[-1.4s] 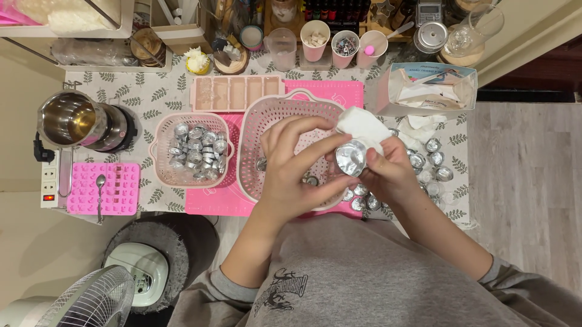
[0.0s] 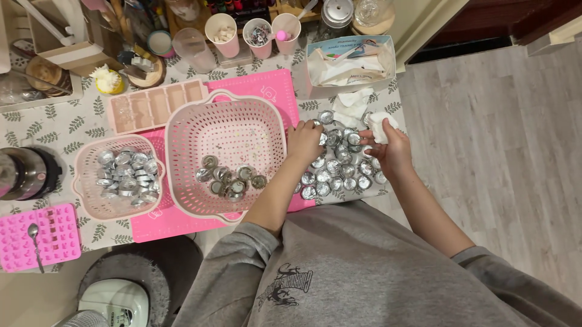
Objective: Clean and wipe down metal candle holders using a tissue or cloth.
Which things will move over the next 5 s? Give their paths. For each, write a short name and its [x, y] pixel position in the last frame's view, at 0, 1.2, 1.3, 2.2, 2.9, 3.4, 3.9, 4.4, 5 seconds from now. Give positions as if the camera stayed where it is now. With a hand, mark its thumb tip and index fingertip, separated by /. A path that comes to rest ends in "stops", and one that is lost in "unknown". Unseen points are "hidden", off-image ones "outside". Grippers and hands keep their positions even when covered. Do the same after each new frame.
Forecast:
white tissue: [382, 126] [309, 120] [304, 117] [364, 136] [260, 137] [223, 148] [229, 153] [243, 156] [280, 137]
small silver tealight cup: hidden hidden hidden hidden [231, 146] [215, 146] [225, 149] [224, 157] [226, 159]
left hand: [318, 148]/[321, 131] [192, 157]/[190, 153] [200, 161]/[199, 158] [304, 139]/[306, 140] [211, 131]/[237, 133] [201, 138]/[218, 129] [210, 141]/[223, 134] [207, 146]/[227, 139] [195, 140]/[229, 149]
right hand: [387, 120]/[373, 124] [312, 114]/[301, 123] [306, 111]/[296, 119] [371, 128]/[356, 137] [264, 139]/[249, 142] [235, 165]/[214, 148] [234, 162]/[227, 154] [236, 151]/[241, 166] [283, 128]/[276, 144]

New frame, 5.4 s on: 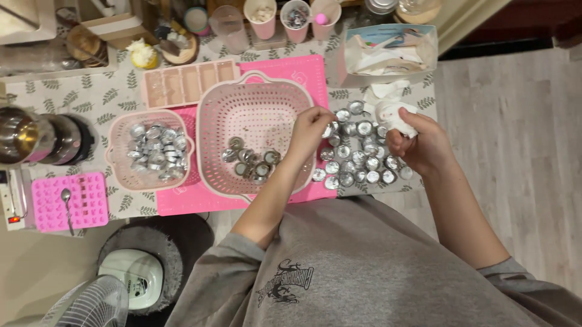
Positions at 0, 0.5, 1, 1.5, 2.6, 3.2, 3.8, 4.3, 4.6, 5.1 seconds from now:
white tissue: [395, 118] [429, 123] [399, 110] [343, 111] [362, 118] [400, 123] [398, 126] [390, 121] [364, 116] [340, 118]
left hand: [329, 116]/[333, 121] [338, 135]/[341, 131] [328, 126]/[326, 121] [250, 143]/[245, 142] [334, 141]/[336, 133] [335, 134]/[339, 133] [323, 113]/[326, 112] [324, 125]/[325, 118] [236, 152]/[235, 145] [241, 167]/[236, 153]
right hand: [404, 109]/[393, 124] [439, 116]/[423, 125] [406, 102]/[392, 114] [346, 106]/[336, 114] [363, 114]/[351, 120] [407, 117]/[394, 123] [404, 120]/[390, 124] [394, 115]/[380, 118] [369, 111]/[355, 115] [344, 114]/[334, 118]

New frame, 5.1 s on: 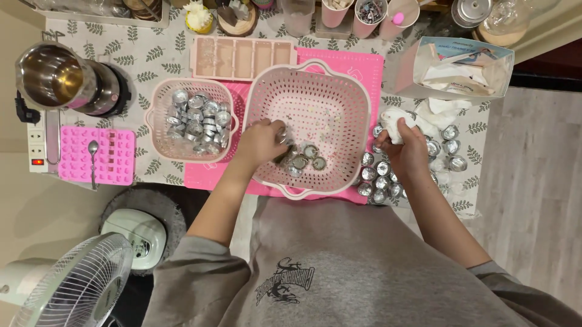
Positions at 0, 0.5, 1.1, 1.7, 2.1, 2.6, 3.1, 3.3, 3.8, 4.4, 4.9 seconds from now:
white tissue: [396, 123] [376, 116] [344, 117] [345, 120] [344, 128] [338, 132] [367, 111] [366, 122] [348, 129] [317, 127] [313, 127]
small silver tealight cup: [285, 137] [298, 115] [310, 113] [291, 103] [315, 133] [292, 108] [322, 138] [318, 145] [315, 139] [298, 120] [296, 126]
left hand: [275, 147]/[273, 132] [287, 101]/[310, 116] [293, 101]/[322, 107] [278, 91]/[303, 91] [307, 117]/[324, 130] [284, 98]/[309, 111] [321, 153]/[328, 127] [313, 141]/[328, 137] [302, 117]/[326, 140] [290, 107]/[321, 114] [287, 99]/[317, 105]
right hand: [402, 119]/[388, 121] [384, 116]/[367, 120] [355, 119]/[342, 113] [365, 110]/[360, 108] [368, 110]/[347, 111] [336, 142]/[329, 134] [349, 116]/[341, 101] [339, 123]/[336, 113] [320, 137]/[336, 118] [317, 144]/[312, 138] [308, 144]/[303, 145]

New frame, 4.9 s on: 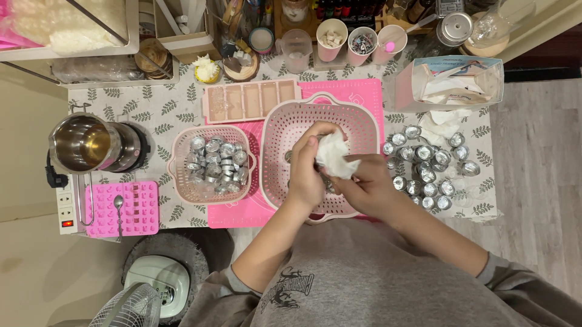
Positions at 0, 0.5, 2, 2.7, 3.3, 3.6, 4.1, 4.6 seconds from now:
white tissue: [335, 156] [341, 148] [329, 146] [322, 150] [324, 154] [320, 153] [333, 156] [345, 151]
small silver tealight cup: [322, 160] [327, 148] hidden hidden hidden hidden hidden [329, 146]
left hand: [311, 138]/[337, 137] [317, 140]/[337, 135] [307, 129]/[327, 139] [310, 129]/[339, 137] [310, 126]/[338, 136] [311, 128]/[330, 139] [316, 138]/[328, 141] [329, 147]/[337, 126]
right hand: [333, 173]/[328, 175] [336, 170]/[324, 159] [327, 162]/[321, 168] [333, 167]/[328, 159] [338, 157]/[327, 141] [334, 169]/[325, 154] [327, 162]/[334, 171] [349, 155]/[348, 165]

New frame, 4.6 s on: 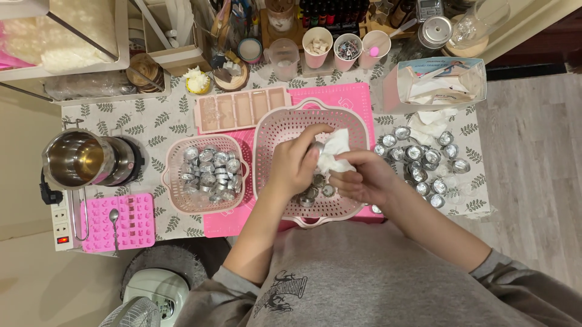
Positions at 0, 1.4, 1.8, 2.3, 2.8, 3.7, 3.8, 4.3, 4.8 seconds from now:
white tissue: [335, 153] [333, 149] [330, 150] [349, 139] [368, 123] [360, 115] [354, 124] [350, 159] [335, 170]
small silver tealight cup: [317, 148] hidden [315, 144] [294, 147] [308, 147] [324, 155] [315, 152] [325, 157] [317, 159]
left hand: [317, 149]/[324, 129] [301, 121]/[328, 139] [309, 140]/[320, 138] [279, 148]/[306, 138] [278, 136]/[328, 133] [294, 141]/[336, 155] [290, 140]/[331, 149] [324, 148]/[315, 153] [296, 138]/[326, 156]
right hand: [338, 156]/[338, 166] [332, 151]/[320, 161] [334, 155]/[347, 167] [360, 140]/[357, 149] [366, 130]/[356, 119] [358, 128]/[362, 117] [357, 139]/[358, 123] [389, 120]/[342, 132] [351, 160]/[338, 157]

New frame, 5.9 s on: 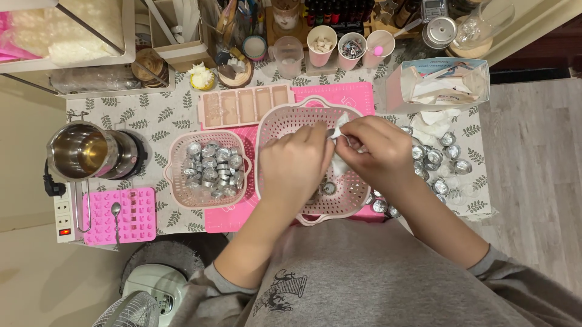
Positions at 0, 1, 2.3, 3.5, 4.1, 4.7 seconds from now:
white tissue: [340, 150] [321, 144] [324, 146] [332, 147] [340, 147] [371, 150]
small silver tealight cup: [331, 134] [324, 117] [326, 113] [335, 115] [336, 115] [321, 123]
left hand: [327, 138]/[318, 126] [321, 120]/[317, 108] [322, 116]/[310, 122] [331, 116]/[318, 123] [331, 119]/[319, 127] [313, 115]/[323, 139]
right hand: [342, 132]/[347, 129] [330, 130]/[326, 127] [333, 122]/[326, 132] [335, 128]/[331, 135] [338, 132]/[344, 137] [379, 141]/[368, 143]

